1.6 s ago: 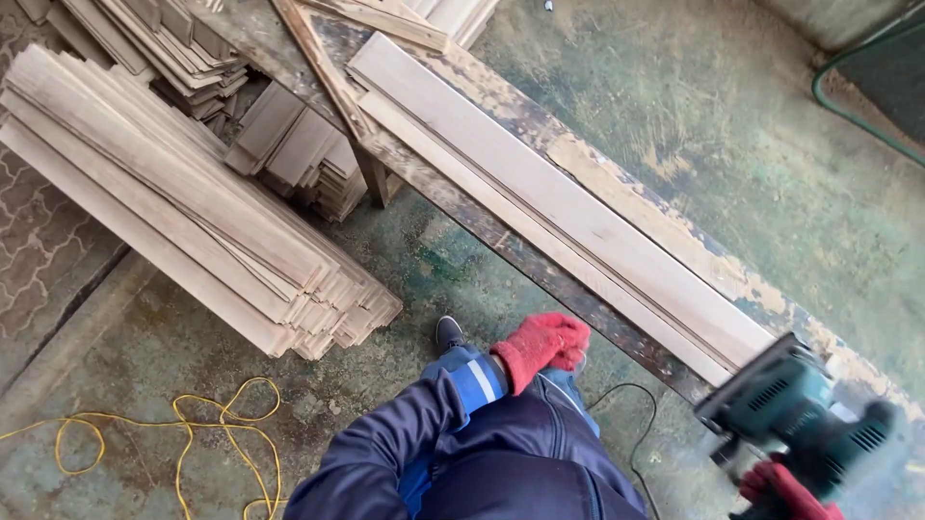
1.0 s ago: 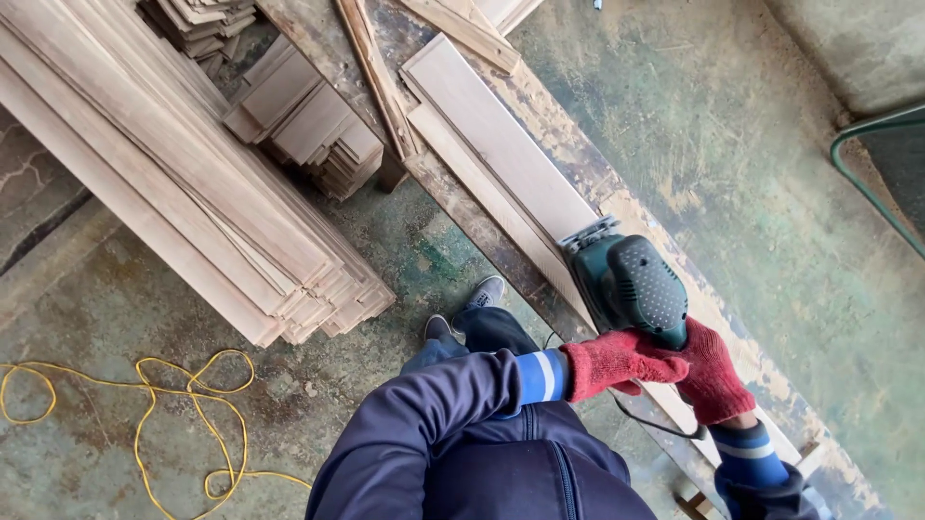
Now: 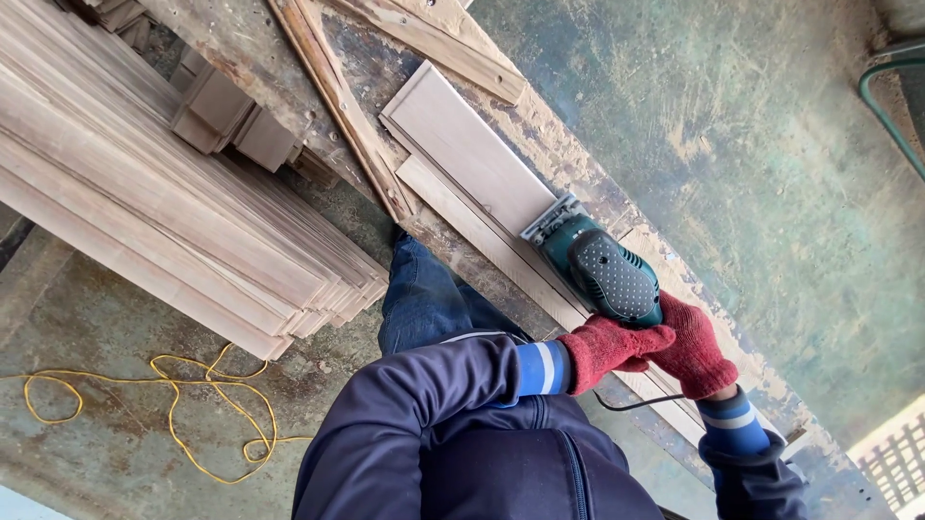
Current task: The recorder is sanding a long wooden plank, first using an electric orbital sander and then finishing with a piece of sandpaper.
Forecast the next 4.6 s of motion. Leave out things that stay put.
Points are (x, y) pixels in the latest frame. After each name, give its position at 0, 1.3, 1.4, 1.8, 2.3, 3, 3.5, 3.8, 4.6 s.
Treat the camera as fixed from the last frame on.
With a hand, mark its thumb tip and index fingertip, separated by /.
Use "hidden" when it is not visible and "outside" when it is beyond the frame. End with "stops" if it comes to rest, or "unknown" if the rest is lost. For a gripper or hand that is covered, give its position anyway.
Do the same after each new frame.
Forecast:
teal electric orbital sander: (598, 269) (500, 169) (496, 165) (468, 135) (483, 167) (577, 261) (649, 327) (673, 344) (610, 306)
left hand: (673, 332)/(654, 332) (577, 222)/(566, 225) (571, 213)/(561, 215) (545, 184)/(541, 191) (559, 216)/(558, 217) (636, 328)/(628, 324) (705, 401)/(684, 400) (730, 424)/(703, 413) (677, 368)/(665, 371)
right hand: (634, 328)/(642, 315) (542, 223)/(555, 220) (538, 216)/(551, 211) (514, 189)/(526, 185) (521, 219)/(533, 212) (593, 323)/(609, 310) (666, 393)/(678, 386) (685, 407)/(698, 402) (634, 368)/(650, 363)

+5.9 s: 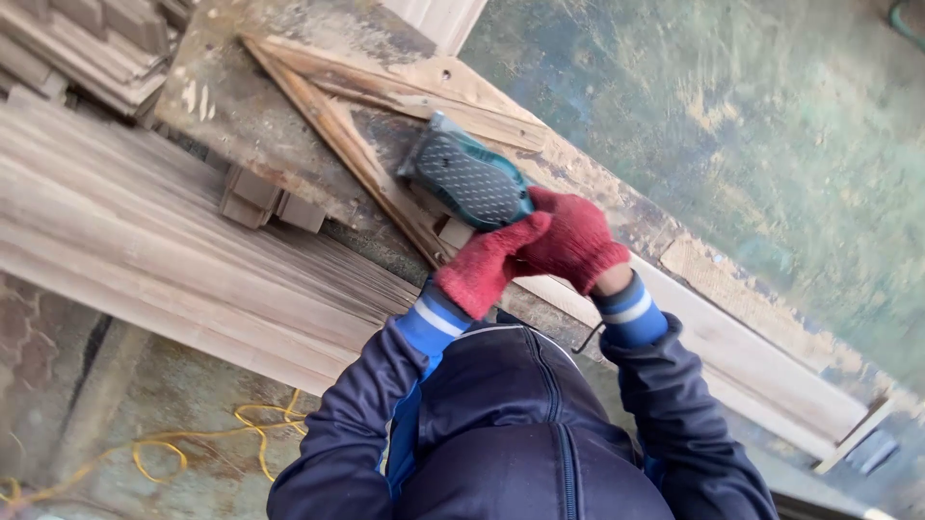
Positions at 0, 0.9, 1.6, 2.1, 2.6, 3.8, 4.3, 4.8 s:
teal electric orbital sander: (465, 176) (593, 250) (745, 337) (769, 361) (692, 323) (482, 201) (470, 197) (580, 275)
left hand: (544, 221)/(541, 210) (666, 278)/(639, 270) (823, 378)/(770, 381) (863, 429)/(831, 430) (793, 371)/(741, 363) (576, 224)/(548, 219) (561, 224)/(536, 216) (671, 301)/(623, 282)
right hand: (506, 229)/(515, 213) (616, 302)/(613, 283) (794, 399)/(783, 371) (798, 414)/(795, 396) (733, 358)/(730, 347) (531, 241)/(542, 227) (520, 242)/(536, 226) (615, 325)/(626, 302)

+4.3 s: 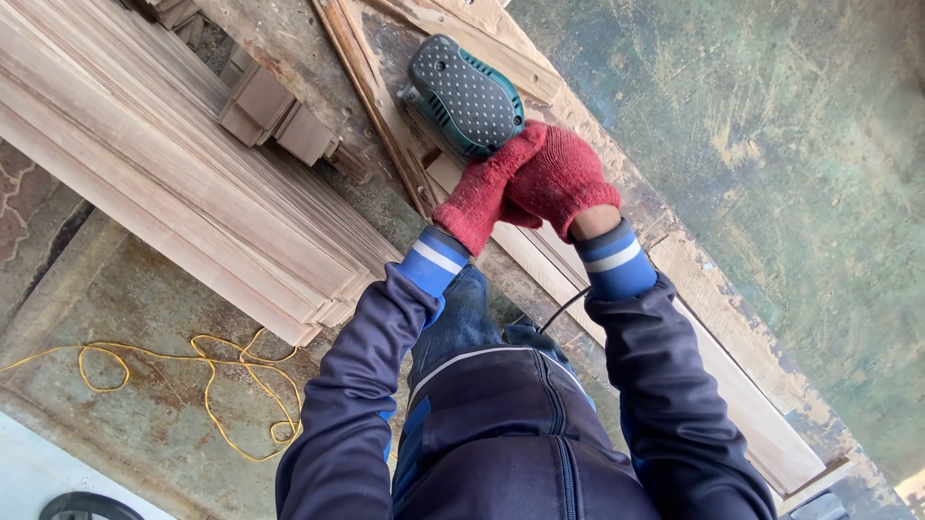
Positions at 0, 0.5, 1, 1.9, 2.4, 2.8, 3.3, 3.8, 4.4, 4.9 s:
teal electric orbital sander: (462, 98) (562, 223) (710, 367) (731, 406) (669, 327) (662, 310) (760, 424) (781, 450) (799, 457) (782, 453)
left hand: (546, 127)/(528, 142) (650, 263)/(608, 251) (812, 459)/(739, 419) (811, 470)/(754, 459) (733, 375)/(696, 357) (673, 319)/(677, 323) (814, 475)/(799, 455) (860, 504)/(807, 481) outside (848, 499)/(803, 476)
right hand: (506, 168)/(529, 162) (586, 287)/(605, 269) (721, 425)/(732, 408) (752, 458)/(761, 451) (682, 375)/(686, 364) (689, 363)/(694, 363) (752, 467)/(763, 459) (809, 517)/(812, 501) (817, 512)/(815, 488) (794, 493)/(789, 475)

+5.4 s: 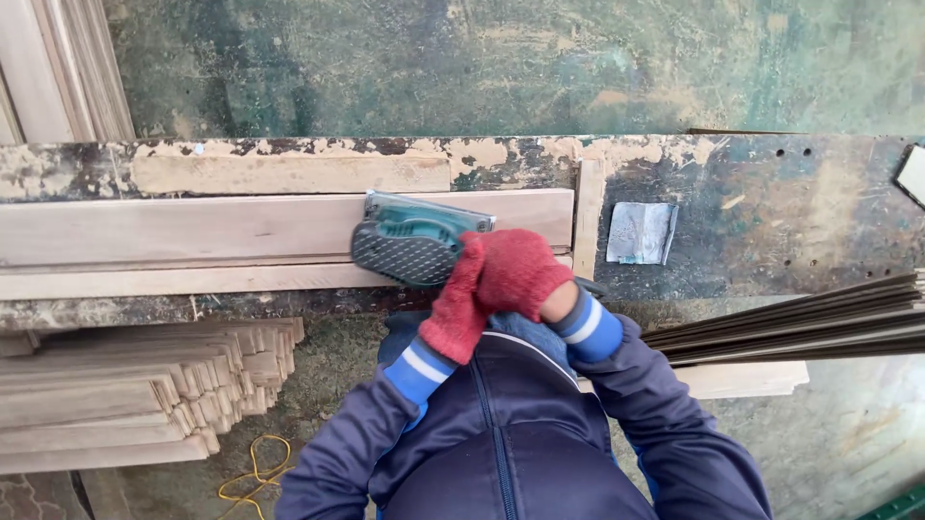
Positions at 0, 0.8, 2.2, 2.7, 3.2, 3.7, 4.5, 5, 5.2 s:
teal electric orbital sander: (416, 243) (562, 202) (218, 241) (83, 247) outside outside (50, 228) (213, 247) (312, 245)
left hand: (476, 259)/(494, 241) (643, 234)/(648, 244) (306, 231)/(326, 217) (82, 234)/(165, 228) outside/(43, 228) outside (63, 216)/(142, 212) (233, 256)/(299, 248) (354, 291)/(396, 265)
right hand: (473, 277)/(478, 262) (627, 254)/(624, 230) (210, 311)/(226, 270) (113, 285)/(132, 256) (5, 275)/(34, 243) outside/(20, 239) (62, 278)/(82, 250) (236, 291)/(258, 277) (347, 316)/(368, 279)

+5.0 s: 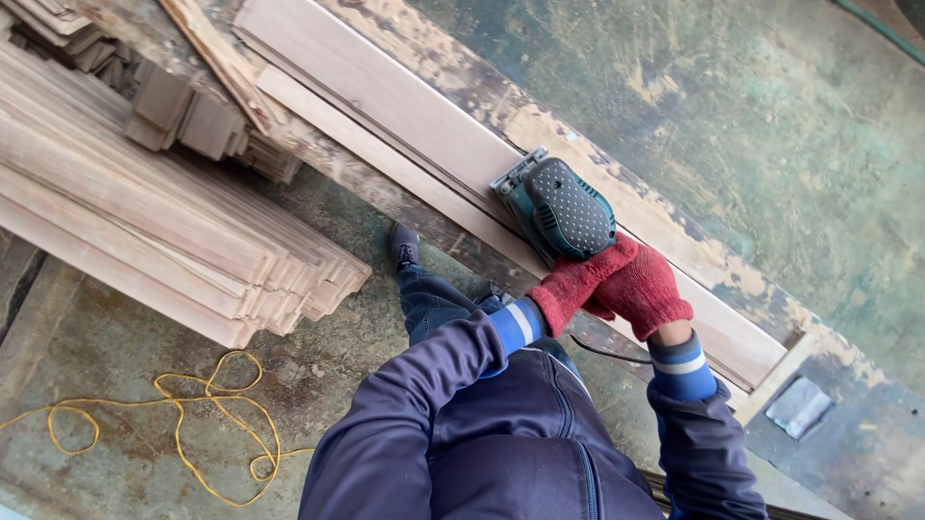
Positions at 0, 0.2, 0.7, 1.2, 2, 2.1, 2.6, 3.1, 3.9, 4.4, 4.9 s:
teal electric orbital sander: (558, 208) (613, 249) (628, 262) (562, 231) (710, 324) (729, 331) (787, 354) (868, 437) (874, 448) stops
left hand: (648, 239)/(601, 248) (691, 316)/(681, 309) (736, 313)/(708, 340) (712, 273)/(669, 288) (884, 421)/(797, 409) (913, 436)/(834, 423) outside/(873, 458) outside (676, 354)/(676, 351) (623, 308)/(623, 303) (557, 197)/(553, 185)
right hand: (587, 258)/(598, 257) (635, 327)/(658, 307) (684, 330)/(693, 315) (674, 301)/(677, 304) (798, 413)/(797, 399) (805, 426)/(809, 405) (858, 435)/(862, 436) (909, 508)/(912, 503) (892, 461)/outside (772, 415)/(785, 389) (801, 431)/(818, 430)

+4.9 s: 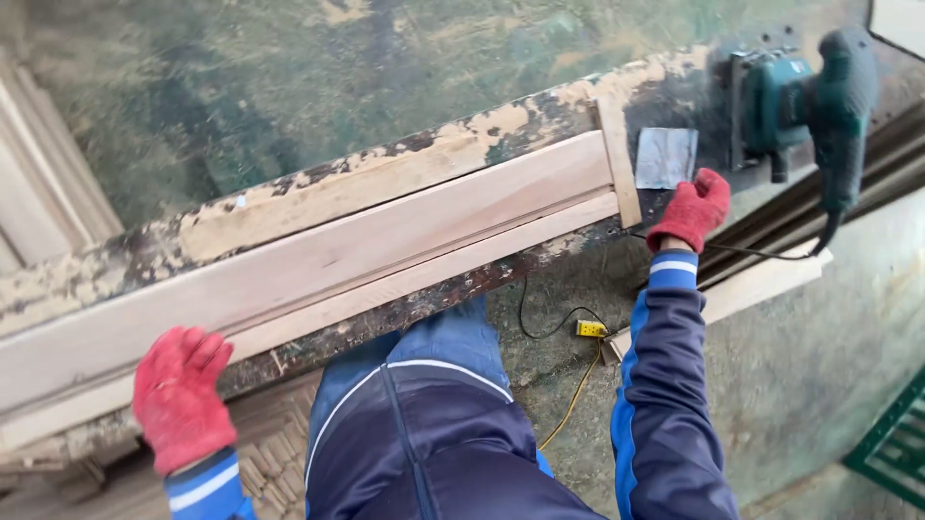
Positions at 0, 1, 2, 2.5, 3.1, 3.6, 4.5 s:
gray piece of sandpaper: (665, 157) (496, 278) (415, 238) (426, 241) (430, 245) (371, 242) (416, 218)
left hand: (165, 347)/(161, 332) (476, 269)/(472, 262) (267, 232)/(200, 213) (269, 231)/(201, 210) (266, 230)/(196, 212) (266, 234)/(196, 214) (263, 232)/(188, 215)
right hand: (682, 186)/(694, 171) (525, 279)/(529, 280) (417, 267)/(409, 234) (434, 257)/(428, 225) (440, 269)/(421, 243) (402, 270)/(363, 242) (413, 250)/(396, 220)

